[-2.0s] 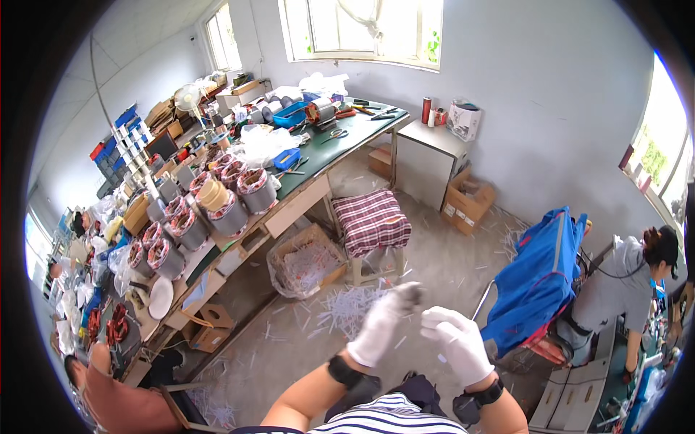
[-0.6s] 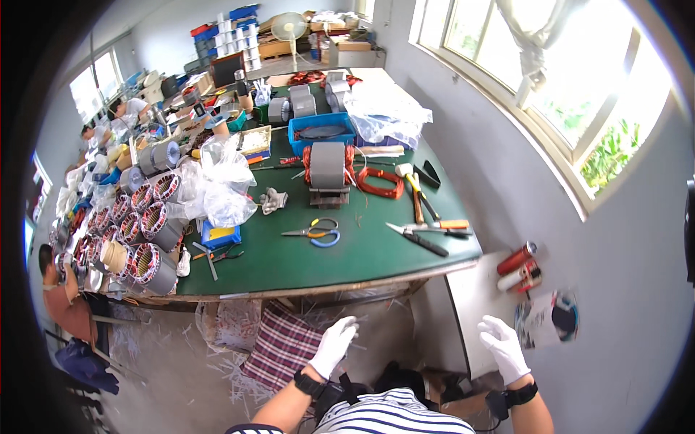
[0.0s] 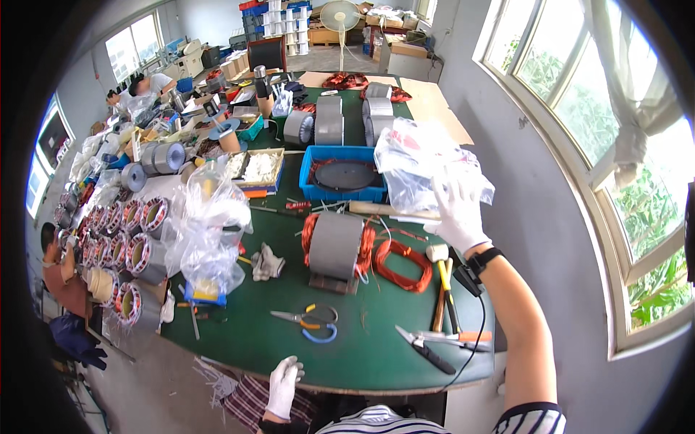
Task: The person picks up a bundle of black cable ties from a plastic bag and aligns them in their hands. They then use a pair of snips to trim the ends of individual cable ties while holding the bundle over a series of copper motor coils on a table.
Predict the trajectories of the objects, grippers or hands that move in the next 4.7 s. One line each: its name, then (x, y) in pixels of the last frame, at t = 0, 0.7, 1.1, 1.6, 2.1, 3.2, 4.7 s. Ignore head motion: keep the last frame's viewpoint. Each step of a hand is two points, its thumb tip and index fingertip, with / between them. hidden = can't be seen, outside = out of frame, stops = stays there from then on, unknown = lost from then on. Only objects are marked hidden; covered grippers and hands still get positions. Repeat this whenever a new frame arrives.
clear plastic bag of black and blue wires: (429, 179) (423, 168) (424, 156) (435, 137) (450, 168) hidden hidden
clear plastic bag of red wires: (413, 144) (410, 136) (419, 128) (434, 100) (436, 111) hidden hidden
left hand: (293, 367)/(296, 361) (277, 378)/(278, 373) (275, 383)/(276, 377) (273, 383)/(275, 379) (292, 386)/(289, 376) unknown
right hand: (433, 228)/(435, 178) (427, 158)/(440, 129) (450, 138)/(453, 140) (469, 114)/(473, 109) (541, 120)/(527, 109) unknown

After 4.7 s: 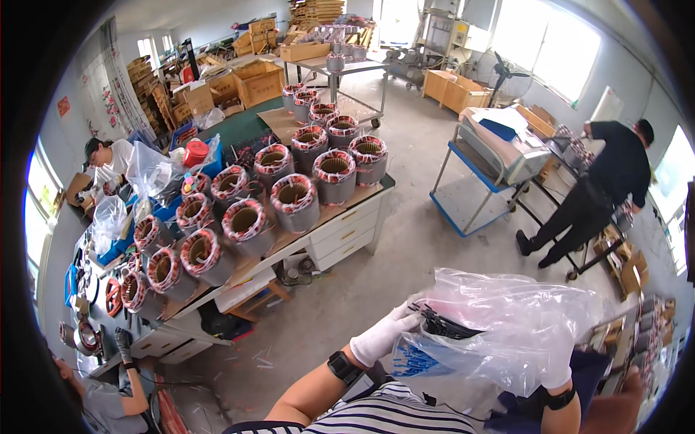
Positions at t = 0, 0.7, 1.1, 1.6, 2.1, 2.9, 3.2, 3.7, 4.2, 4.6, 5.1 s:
clear plastic bag of black and blue wires: (489, 349) (486, 130) (434, 90) (411, 67) (377, 59) (362, 56) stops
clear plastic bag of red wires: (494, 298) (472, 101) (422, 72) (402, 56) (369, 53) (349, 59) stops
long metal cart: (339, 81) (339, 81) (339, 81) (339, 81) (339, 81) (336, 67) stops
left hand: (422, 316)/(434, 296) (446, 118)/(448, 116) (406, 84)/(402, 85) (395, 67)/(392, 66) (373, 64)/(365, 62) (354, 86)/(350, 89) (348, 87)/(342, 86) (343, 86)/(344, 86) (338, 86)/(340, 87) (332, 91)/(337, 91) (344, 86)/(348, 88)
right hand: (560, 322)/(548, 312) (511, 113)/(505, 114) (447, 76)/(442, 77) (417, 57)/(415, 57) (376, 50)/(373, 49) (379, 72)/(376, 70) (380, 77)/(379, 80) (381, 77)/(379, 79) (375, 80)/(374, 81) (373, 76)/(375, 82) (384, 79)/(384, 84)

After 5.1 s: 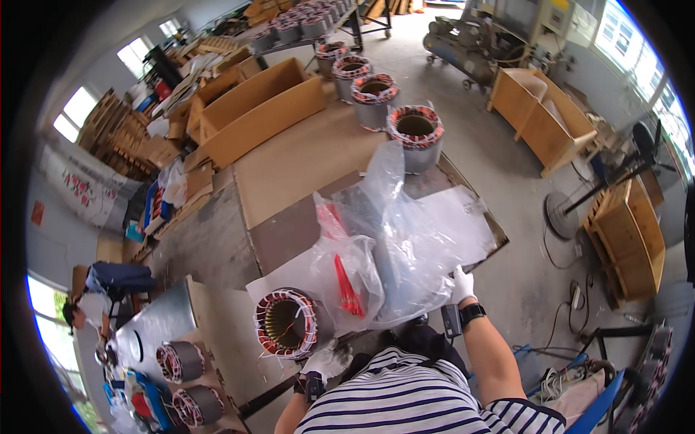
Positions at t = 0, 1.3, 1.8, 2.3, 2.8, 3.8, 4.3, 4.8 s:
clear plastic bag of black and blue wires: (404, 241) (404, 241) (404, 241) (404, 241) (404, 241) (404, 241) (404, 241) (369, 232)
long metal cart: (331, 201) (312, 199) stops
left hand: (331, 340)/(341, 341) (403, 307)/(357, 324) (457, 294)/(434, 323) (530, 328)/(524, 347) (542, 316)/(540, 333) (527, 303)/(517, 322) (471, 297)/(449, 331) (420, 227)/(411, 227)
right hand: (455, 263)/(454, 268) (478, 249)/(474, 248) (471, 208)/(463, 207) (325, 322)/(301, 336) (271, 326)/(251, 325) unknown

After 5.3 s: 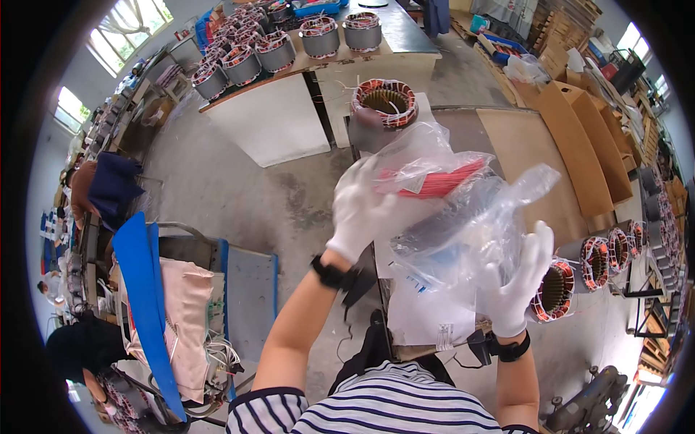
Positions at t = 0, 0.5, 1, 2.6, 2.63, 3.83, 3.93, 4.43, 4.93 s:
clear plastic bag of black and blue wires: (462, 230) (483, 234) (478, 231) (471, 231) (472, 232) (472, 240) stops
clear plastic bag of red wires: (426, 174) (422, 195) (415, 189) (417, 177) stops
bundle of black cable ties: hidden hidden hidden hidden hidden (401, 278) (401, 278) (406, 303) (428, 314)
left hand: (385, 187)/(379, 169) (406, 228)/(415, 213) (393, 206)/(388, 191) (422, 223)/(414, 217) (423, 223)/(415, 217) (413, 276)/(416, 283) (409, 274)/(411, 281) (421, 306)/(417, 316) (404, 311)/(416, 303)
right hand: (493, 255)/(528, 225) (440, 245)/(438, 235) (479, 290)/(511, 271) (418, 307)/(425, 281) (417, 311)/(424, 285) (435, 277)/(428, 275) (433, 275)/(423, 272) (429, 297)/(423, 278) (429, 294)/(424, 291)

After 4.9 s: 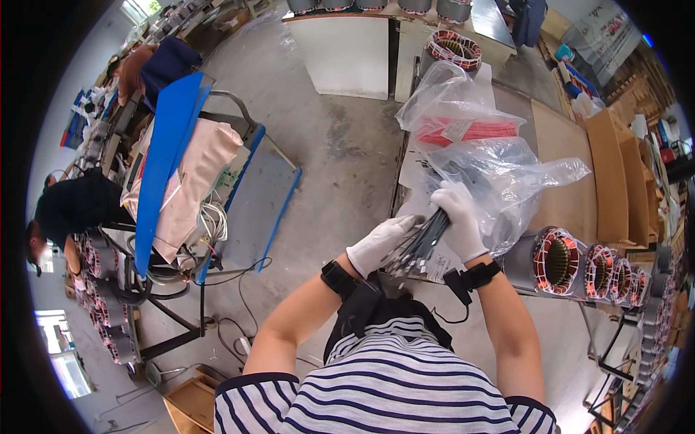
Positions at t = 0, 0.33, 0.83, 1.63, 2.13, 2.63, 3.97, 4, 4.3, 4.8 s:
bundle of black cable ties: (432, 230) (541, 193) (518, 209) (445, 242) (435, 230) (421, 268) (424, 340) (415, 336) (413, 328) (406, 331)
left hand: (411, 217)/(423, 219) (402, 203)/(412, 199) (413, 203)/(433, 204) (459, 257)/(474, 228) (461, 242)/(468, 229) (426, 282)/(432, 262) (425, 345)/(405, 356) (418, 345)/(398, 358) (426, 335)/(405, 347) (423, 340)/(406, 343)
right hand: (440, 210)/(437, 202) (518, 178)/(515, 166) (513, 193)/(505, 185) (412, 241)/(411, 230) (416, 236)/(419, 223) (437, 295)/(477, 253) (501, 309)/(500, 326) (522, 295)/(521, 316) (443, 328)/(431, 332) (438, 332)/(432, 339)

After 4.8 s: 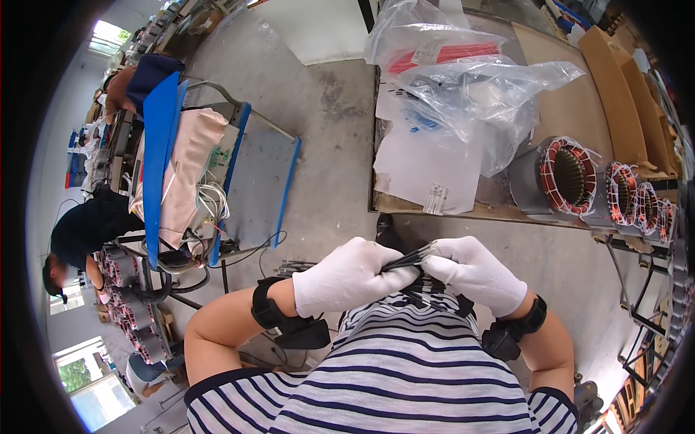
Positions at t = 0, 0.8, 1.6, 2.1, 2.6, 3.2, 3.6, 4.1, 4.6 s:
bundle of black cable ties: (393, 265) (362, 271) (327, 252) (314, 190) (297, 137) (293, 149) (256, 116) (285, 159) (276, 124)
left hand: (412, 274)/(397, 282) (369, 276)/(366, 288) (341, 249)/(346, 255) (317, 190)/(314, 212) (299, 139)/(304, 153) (307, 144)/(310, 150) (257, 117)/(268, 122) (281, 155)/(285, 156) (275, 129)/(282, 138)
right hand: (431, 263)/(427, 274) (502, 245)/(498, 257) (528, 220)/(523, 241) (386, 159)/(383, 166) (444, 124)/(440, 116) (337, 150)/(344, 165) (373, 113)/(365, 122) (326, 155)/(330, 172) (448, 121)/(458, 111)

